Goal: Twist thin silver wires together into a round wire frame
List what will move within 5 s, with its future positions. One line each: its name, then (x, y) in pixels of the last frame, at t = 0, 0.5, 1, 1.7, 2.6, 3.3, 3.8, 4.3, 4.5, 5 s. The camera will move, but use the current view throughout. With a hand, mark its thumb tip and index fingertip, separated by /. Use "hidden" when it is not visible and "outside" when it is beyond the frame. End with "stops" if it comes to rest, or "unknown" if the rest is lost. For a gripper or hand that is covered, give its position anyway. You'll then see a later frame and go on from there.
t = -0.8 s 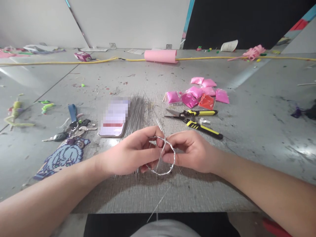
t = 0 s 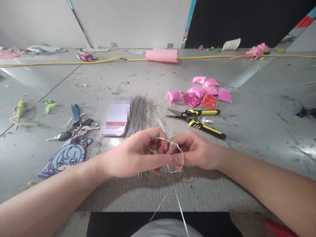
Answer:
round twisted silver wire frame: (168, 155) (165, 152) (163, 150) (165, 153) (168, 160) (163, 166) (165, 152) stops
left hand: (176, 158)/(167, 154) (172, 157)/(165, 151) (165, 150)/(156, 150) (168, 148)/(161, 150) (174, 166)/(177, 155) (169, 175)/(171, 164) (168, 149)/(169, 151) (173, 149)/(168, 152) (170, 138)/(166, 154) (166, 138)/(167, 147)
right hand: (170, 163)/(172, 162) (166, 162)/(167, 160) (164, 161)/(171, 160) (167, 160)/(168, 157) (171, 150)/(168, 147) (178, 157)/(175, 166) (172, 139)/(171, 141) (171, 144)/(174, 144) (172, 141)/(174, 144) (175, 142)/(173, 145)

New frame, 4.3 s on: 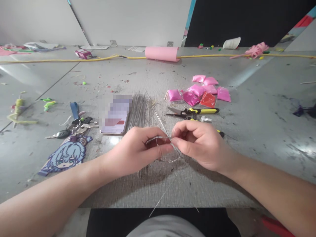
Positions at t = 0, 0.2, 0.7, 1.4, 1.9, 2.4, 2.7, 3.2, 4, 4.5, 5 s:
round twisted silver wire frame: (164, 149) (167, 148) (166, 149) (171, 154) (169, 154) (168, 152) (169, 154) (168, 154) (170, 157) (164, 154) (162, 151)
left hand: (172, 146)/(167, 150) (169, 136)/(165, 151) (166, 135)/(166, 145) (166, 153)/(169, 151) (163, 145)/(168, 147) (163, 142)/(166, 144) (163, 144)/(165, 148) (166, 143)/(166, 148) (167, 144)/(167, 147) (170, 148)/(164, 142) (167, 150)/(157, 144)
right hand: (171, 141)/(173, 142) (171, 139)/(173, 141) (175, 139)/(172, 143) (175, 151)/(175, 154) (170, 151)/(179, 148) (169, 147)/(175, 145) (170, 145)/(174, 145) (172, 148)/(177, 148) (167, 157)/(167, 160) (166, 163)/(169, 155) (166, 162)/(171, 151)

